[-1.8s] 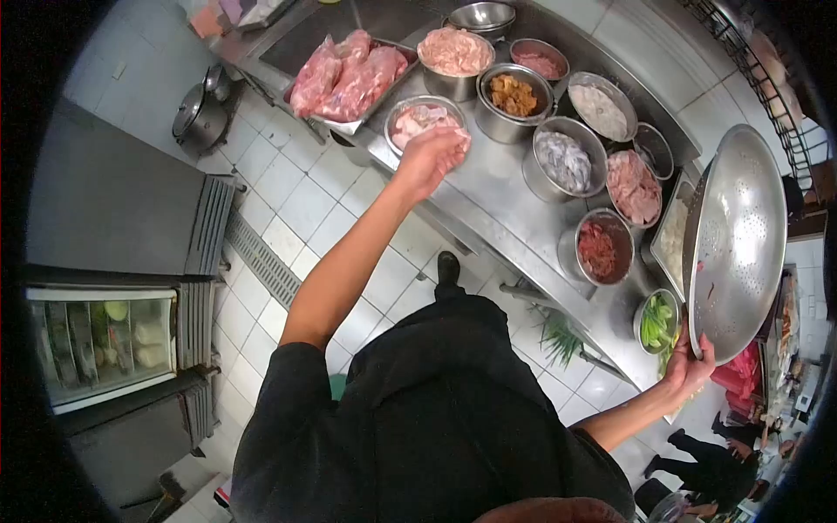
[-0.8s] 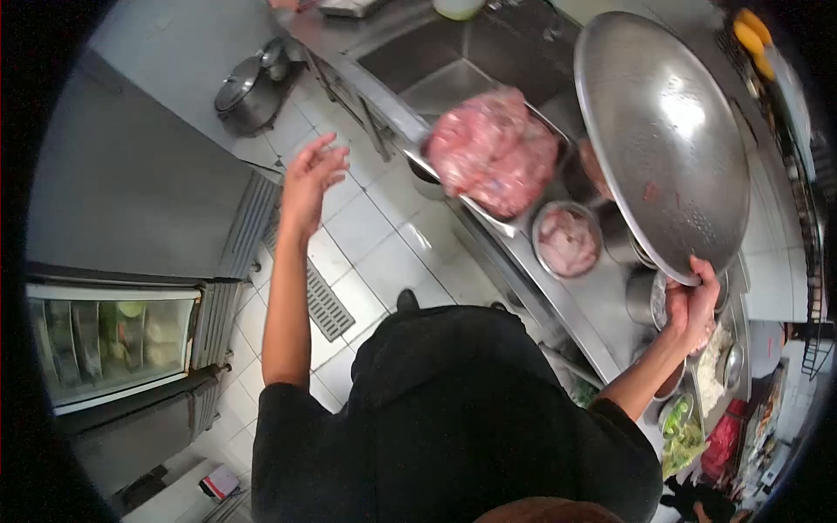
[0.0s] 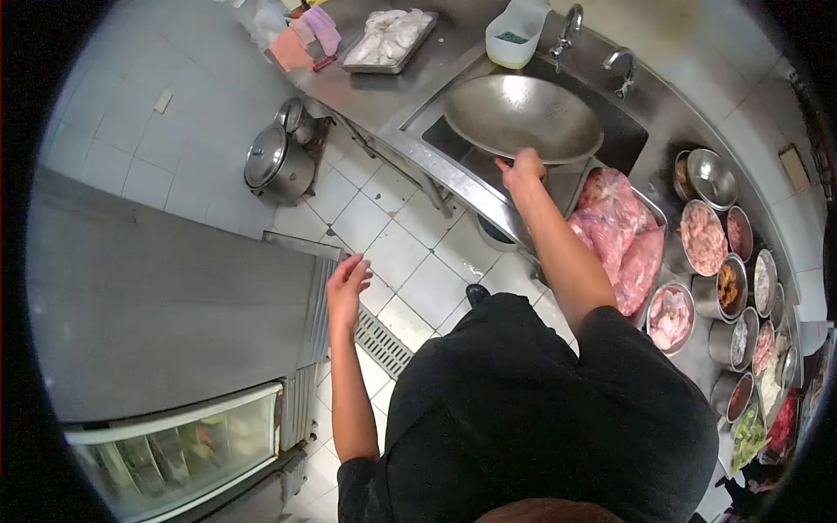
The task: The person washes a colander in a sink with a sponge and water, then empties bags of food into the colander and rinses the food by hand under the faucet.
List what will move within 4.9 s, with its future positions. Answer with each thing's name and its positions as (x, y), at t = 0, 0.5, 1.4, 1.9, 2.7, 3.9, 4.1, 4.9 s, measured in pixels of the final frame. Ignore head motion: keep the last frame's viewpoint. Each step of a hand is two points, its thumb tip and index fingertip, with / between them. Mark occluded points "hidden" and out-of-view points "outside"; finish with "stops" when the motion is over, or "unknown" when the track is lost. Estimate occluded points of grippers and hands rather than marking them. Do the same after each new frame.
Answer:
large steel colander: (523, 119) (530, 143) (528, 126) (537, 150) (525, 148) (529, 138) (525, 128) (517, 131)
blue and green sponge: (513, 38) (513, 38) (513, 38) (513, 38) (505, 38) (505, 125) (512, 191) (493, 143)
left hand: (363, 264)/(362, 256) (318, 207)/(321, 206) (529, 118)/(530, 119) (546, 140)/(546, 126) (483, 138)/(485, 134) (493, 120)/(499, 111) (490, 113)/(495, 101) (490, 110)/(494, 100)
right hand: (521, 152)/(525, 148) (532, 161)/(531, 162) (582, 94)/(583, 94) (582, 125)/(580, 126) (509, 37)/(511, 34) (504, 130)/(513, 122) (517, 190)/(519, 187) (500, 148)/(502, 148)

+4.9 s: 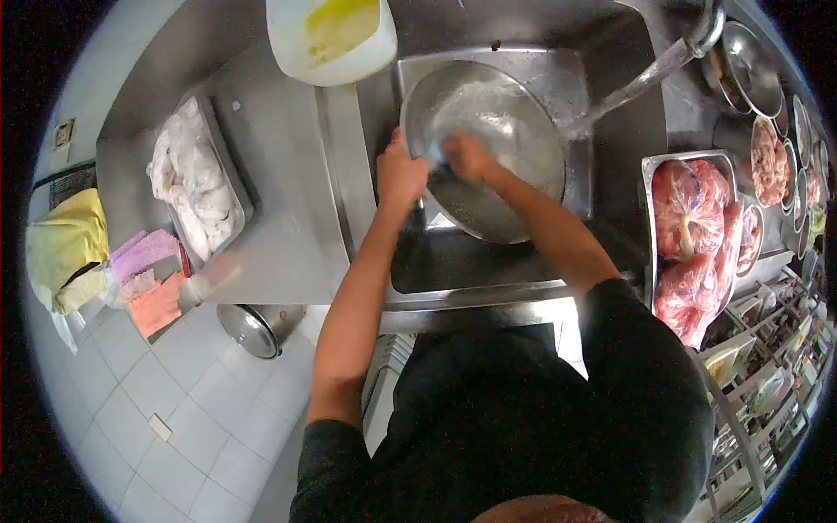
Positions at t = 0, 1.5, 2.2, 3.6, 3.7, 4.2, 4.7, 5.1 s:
large steel colander: (483, 152) (485, 156) (479, 156) (488, 146) (487, 144) (505, 133) (517, 148) (516, 157)
blue and green sponge: (437, 153) (471, 118) (466, 174) (478, 108) (451, 125) (561, 134) (514, 122) (509, 140)
left hand: (421, 160)/(401, 127) (422, 181)/(398, 146) (421, 173)/(396, 141) (437, 183)/(414, 143) (440, 174)/(416, 140) (447, 148)/(430, 120) (449, 189)/(432, 173) (439, 168)/(421, 152)
right hand: (453, 155)/(453, 148) (462, 127)/(475, 119) (472, 188)/(471, 175) (473, 121)/(475, 104) (460, 131)/(456, 112) (554, 143)/(557, 128) (516, 131)/(520, 111) (533, 172)/(532, 165)

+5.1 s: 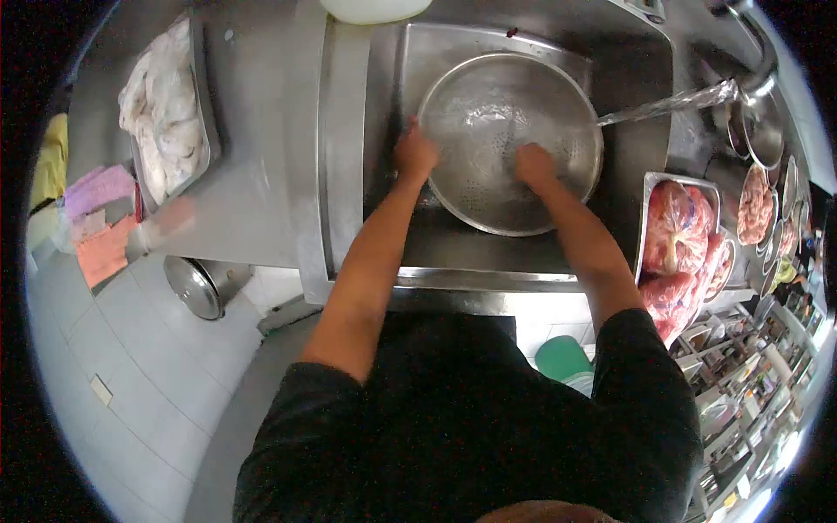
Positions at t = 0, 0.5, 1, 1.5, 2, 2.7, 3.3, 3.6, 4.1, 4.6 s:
large steel colander: (510, 144) (515, 145) (516, 146) (517, 145) (517, 145) (505, 139) (496, 137) (547, 135) (590, 172) (502, 163)
blue and green sponge: (503, 126) (493, 148) (491, 149) (494, 147) (521, 112) (537, 119) (493, 48) outside outside outside
left hand: (428, 139)/(412, 119) (435, 141)/(423, 119) (433, 146)/(421, 129) (433, 145)/(424, 132) (437, 151)/(425, 138) (429, 148)/(418, 130) (430, 134)/(413, 109) (551, 113)/(539, 88) (634, 97)/(633, 88) (412, 155)/(400, 92)
right hand: (521, 163)/(521, 156) (489, 149)/(505, 119) (489, 150)/(502, 118) (492, 146)/(505, 116) (509, 117)/(536, 107) (528, 131)/(536, 120) (495, 46)/(504, 31) outside (695, 185)/(697, 172) (542, 204)/(539, 204)

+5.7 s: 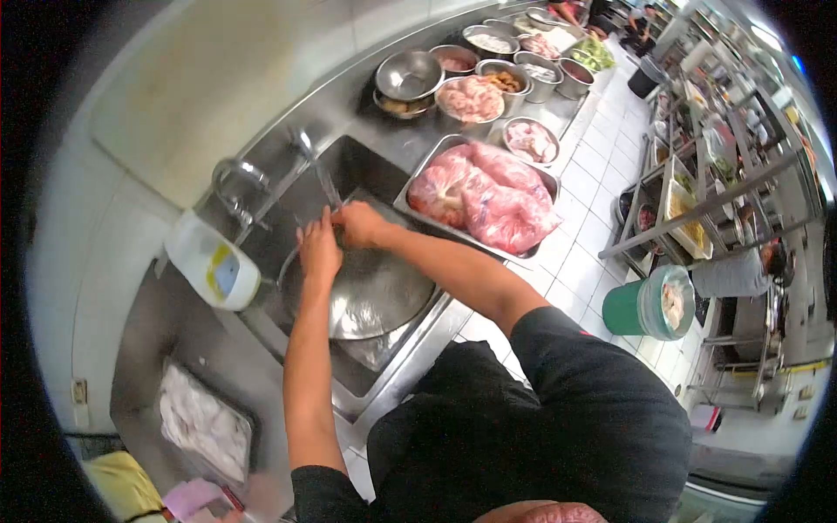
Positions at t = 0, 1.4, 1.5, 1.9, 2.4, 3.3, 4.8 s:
large steel colander: (360, 281) (353, 293) (355, 291) (348, 286) (366, 256) (303, 316) (263, 424)
left hand: (327, 246)/(326, 210) (296, 337)/(300, 332) (295, 332)/(294, 321) (307, 256)/(299, 239) (320, 216)/(312, 202) (273, 370)/(264, 367) (295, 505)/(296, 511)
right hand: (347, 234)/(337, 227) (420, 276)/(425, 270) (422, 271)/(426, 268) (326, 202)/(329, 201) (334, 191)/(335, 184) (344, 217)/(342, 215) (257, 227)/(266, 223)

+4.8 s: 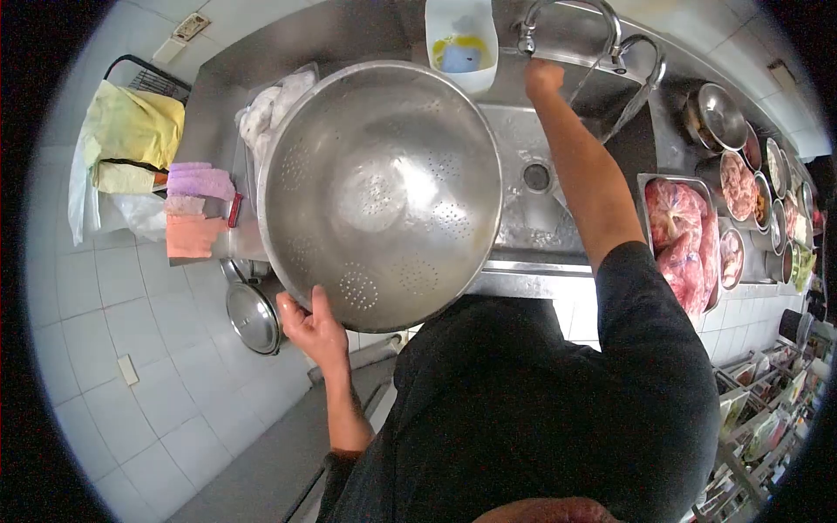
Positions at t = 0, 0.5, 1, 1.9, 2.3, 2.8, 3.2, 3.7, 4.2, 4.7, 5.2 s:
large steel colander: (379, 196) (379, 200) (393, 200) (407, 201) (421, 202) (404, 220) (401, 233) (405, 233) (403, 235) (415, 221) (435, 221)
left hand: (315, 289)/(309, 294) (317, 282)/(312, 287) (321, 283)/(315, 290) (334, 281)/(327, 279) (339, 275)/(330, 276) (344, 316)/(330, 312) (349, 319)/(333, 317) (352, 319)/(335, 316) (349, 319)/(334, 315) (348, 309)/(336, 307) (348, 272)/(343, 266)
right hand: (531, 60)/(537, 65) (539, 75)/(547, 70) (539, 61)/(540, 64) (557, 146)/(554, 145) (582, 153)/(588, 152) (541, 132)/(548, 137) (524, 120)/(528, 119) (527, 181)/(528, 179) (557, 129)/(559, 127) (531, 190)/(533, 186) (576, 222)/(576, 221)

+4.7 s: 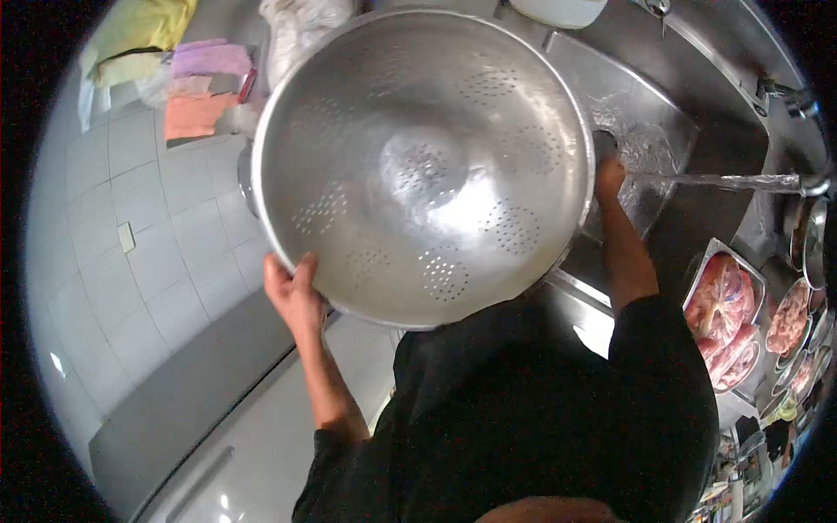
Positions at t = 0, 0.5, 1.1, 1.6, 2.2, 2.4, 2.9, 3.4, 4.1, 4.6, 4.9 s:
large steel colander: (422, 167) (440, 188) (455, 242) (539, 262) (619, 290) (623, 292) (618, 286) (615, 290) (655, 260) (585, 247) (589, 240)
left hand: (309, 259)/(297, 253) (320, 213)/(316, 205) (355, 223)/(333, 173) (482, 133)/(490, 64) (674, 204)/(649, 127) (685, 214)/(657, 135) (653, 161)/(656, 139) (590, 175)/(584, 182) (567, 154)/(587, 130) (483, 181)/(508, 128) (480, 204)/(460, 147)
right hand: (591, 161)/(596, 157) (619, 244)/(621, 241) (617, 306)/(626, 298) (607, 382)/(610, 375) (613, 413)/(620, 411) (607, 413)/(614, 410) (607, 410)/(613, 406) (660, 411)/(674, 402) (637, 416)/(645, 415) (616, 355)/(621, 350) (592, 330)/(596, 321)

